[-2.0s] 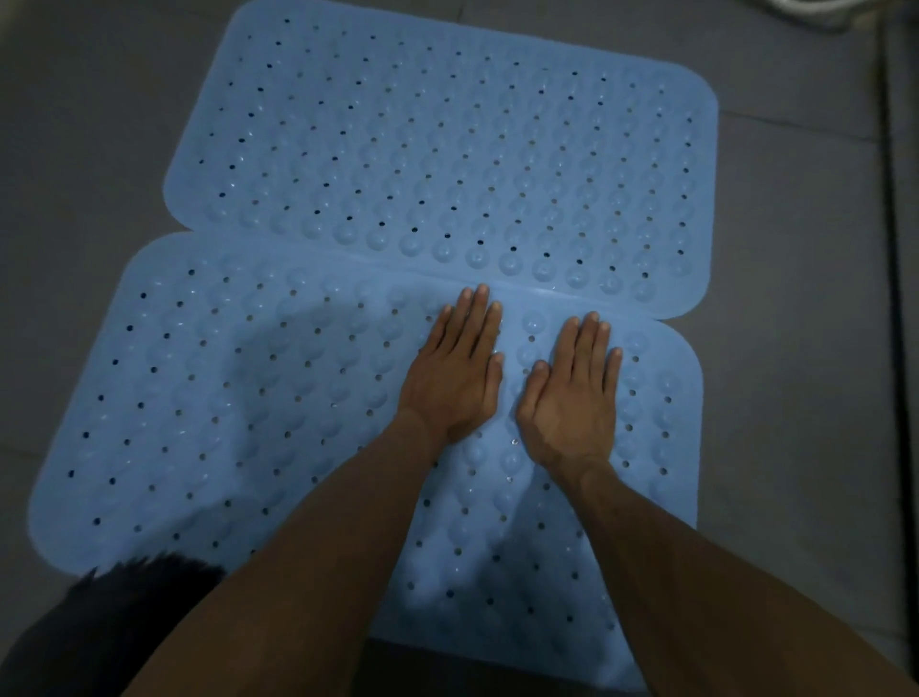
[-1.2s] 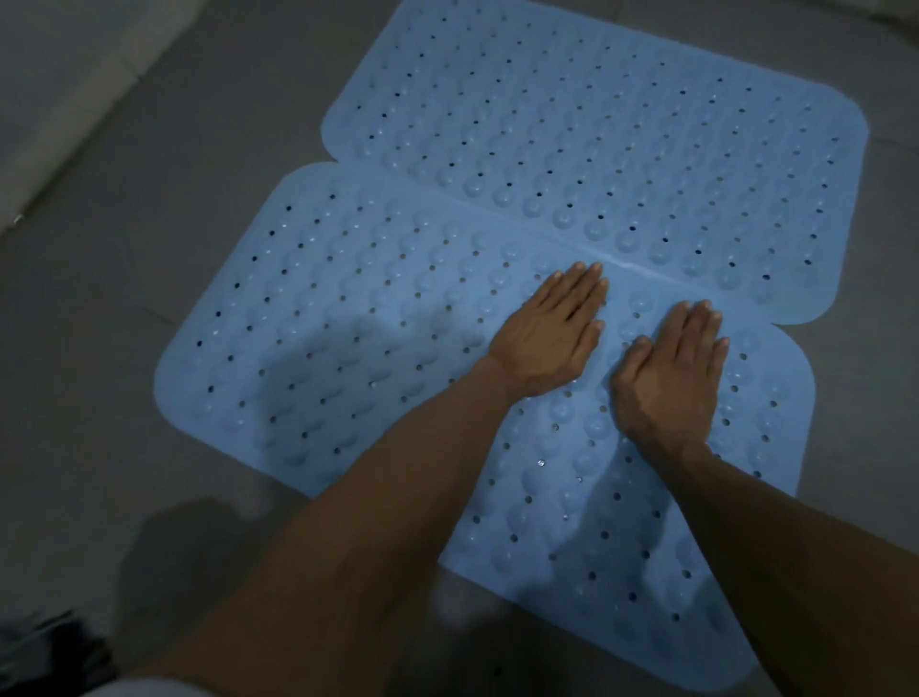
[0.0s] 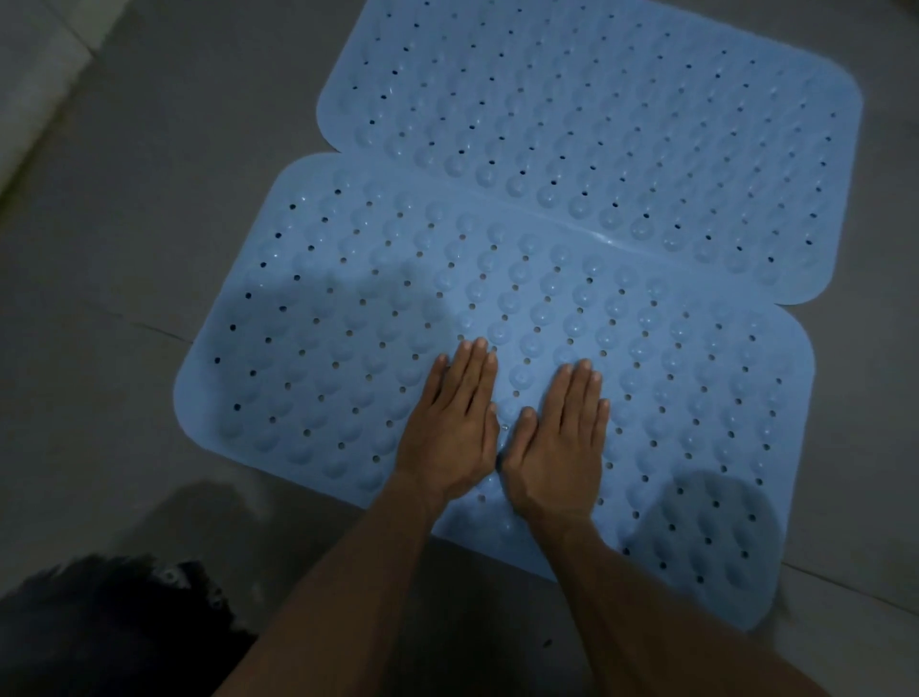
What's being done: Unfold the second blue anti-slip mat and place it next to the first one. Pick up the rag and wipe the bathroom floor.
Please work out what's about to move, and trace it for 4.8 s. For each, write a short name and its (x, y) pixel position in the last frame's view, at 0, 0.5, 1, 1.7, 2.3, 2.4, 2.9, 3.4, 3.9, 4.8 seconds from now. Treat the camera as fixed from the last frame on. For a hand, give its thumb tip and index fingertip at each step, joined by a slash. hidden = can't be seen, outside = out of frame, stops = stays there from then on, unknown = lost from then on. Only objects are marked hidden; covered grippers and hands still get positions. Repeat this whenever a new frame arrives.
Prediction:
left hand: (491, 404)/(483, 354) (491, 402)/(485, 355) (494, 409)/(489, 355) (909, 490)/(741, 247) unknown
right hand: (534, 411)/(576, 371) (533, 412)/(574, 372) (537, 412)/(574, 372) outside unknown

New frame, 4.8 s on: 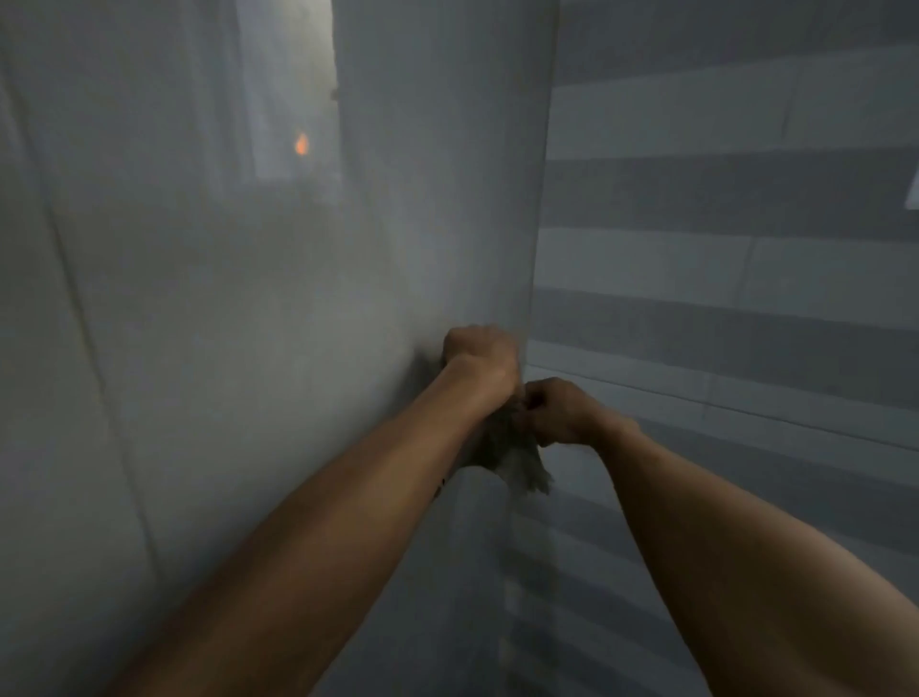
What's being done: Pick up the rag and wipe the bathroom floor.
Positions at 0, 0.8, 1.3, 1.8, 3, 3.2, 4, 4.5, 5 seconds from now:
grey-beige rag: (508, 435) (816, 616) outside outside outside outside outside outside outside
left hand: (510, 383)/(495, 361) (815, 545)/(815, 550) outside outside outside outside outside outside outside
right hand: (512, 419)/(517, 419) (899, 632)/(908, 653) outside outside outside outside outside outside outside

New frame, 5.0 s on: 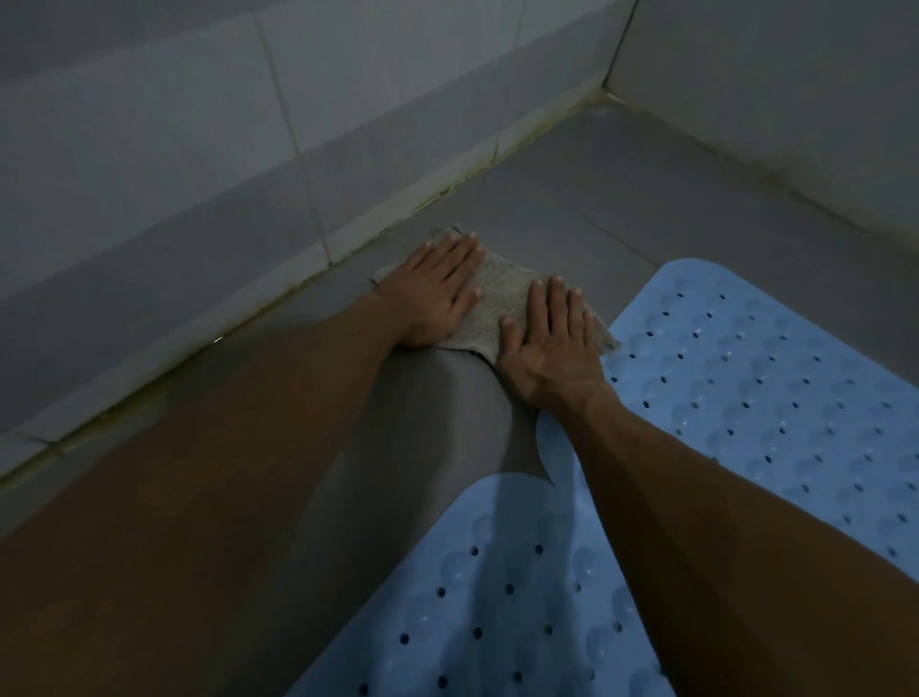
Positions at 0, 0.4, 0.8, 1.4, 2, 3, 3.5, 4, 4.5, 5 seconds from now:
grey-beige rag: (495, 297) (504, 287) (518, 248) (530, 241) (721, 216) outside outside outside outside outside
left hand: (486, 285)/(485, 236) (493, 273)/(495, 228) (507, 231)/(513, 189) (514, 225)/(513, 193) (710, 208)/(701, 174) outside outside outside outside outside
right hand: (508, 317)/(543, 282) (515, 302)/(547, 271) (524, 267)/(557, 241) (536, 259)/(567, 234) (740, 230)/(756, 207) outside outside outside outside outside

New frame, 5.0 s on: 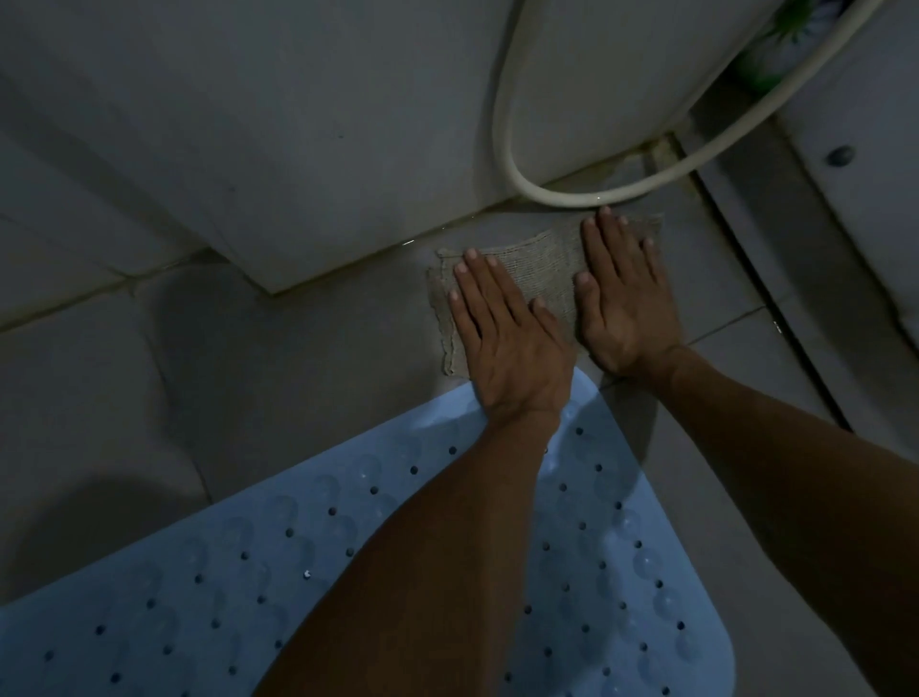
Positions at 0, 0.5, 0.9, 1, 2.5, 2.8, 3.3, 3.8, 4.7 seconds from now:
grey-beige rag: (546, 285) (548, 291) (560, 291) (581, 305) (876, 684) outside outside outside outside
left hand: (528, 302)/(479, 266) (536, 315)/(498, 280) (553, 316)/(516, 271) (577, 334)/(541, 288) outside/(832, 649) outside outside outside outside
right hand: (583, 271)/(595, 220) (583, 272)/(594, 222) (593, 282)/(601, 228) (615, 296)/(623, 240) outside outside outside outside outside

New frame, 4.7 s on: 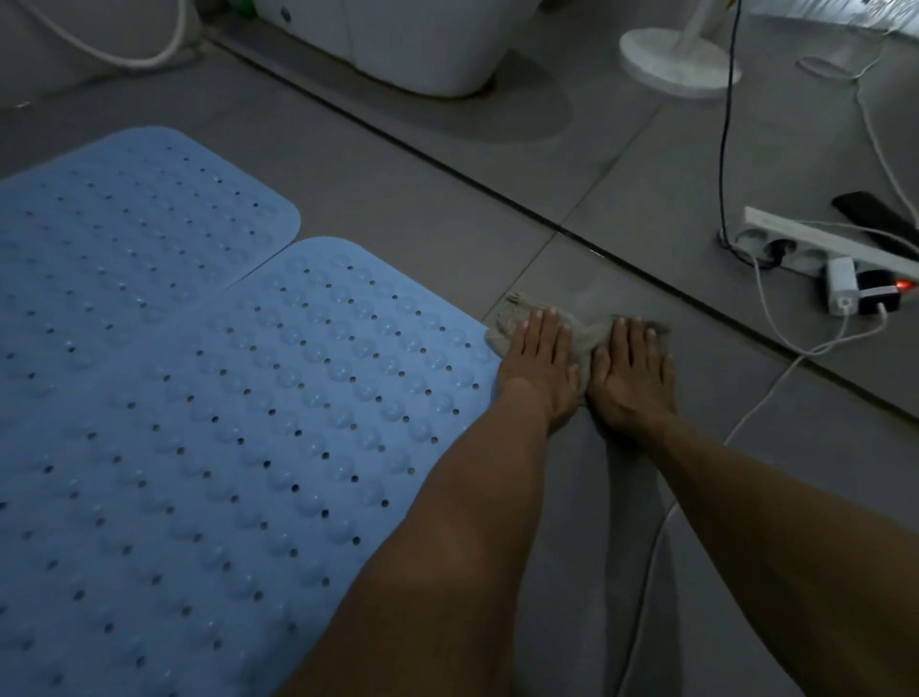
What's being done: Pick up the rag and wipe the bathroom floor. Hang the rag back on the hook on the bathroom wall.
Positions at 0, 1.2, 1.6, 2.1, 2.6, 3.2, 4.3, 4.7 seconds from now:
grey-beige rag: (582, 345) (429, 638) (361, 439) outside hidden hidden hidden hidden
left hand: (572, 361)/(558, 319) (415, 625)/(408, 597) (311, 415)/(297, 386) outside unknown
right hand: (594, 345)/(621, 316) (465, 582)/(469, 574) (383, 393)/(393, 400) unknown

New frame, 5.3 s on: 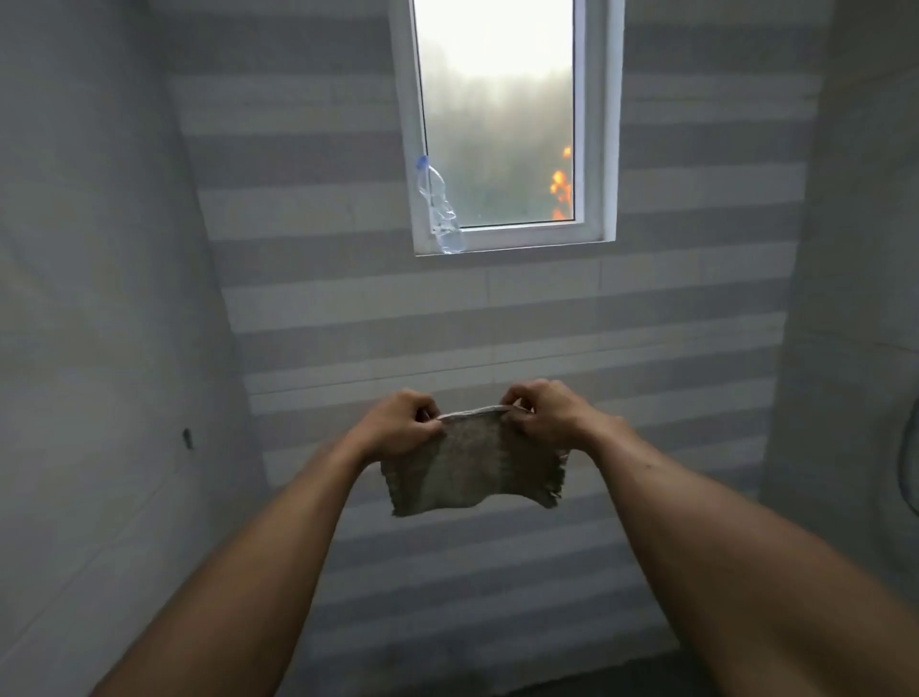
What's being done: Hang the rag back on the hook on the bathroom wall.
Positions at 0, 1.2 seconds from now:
grey-beige rag: (474, 460) (216, 456)
left hand: (438, 424)/(439, 425) (174, 461)/(174, 466)
right hand: (505, 412)/(498, 410) (213, 428)/(207, 422)

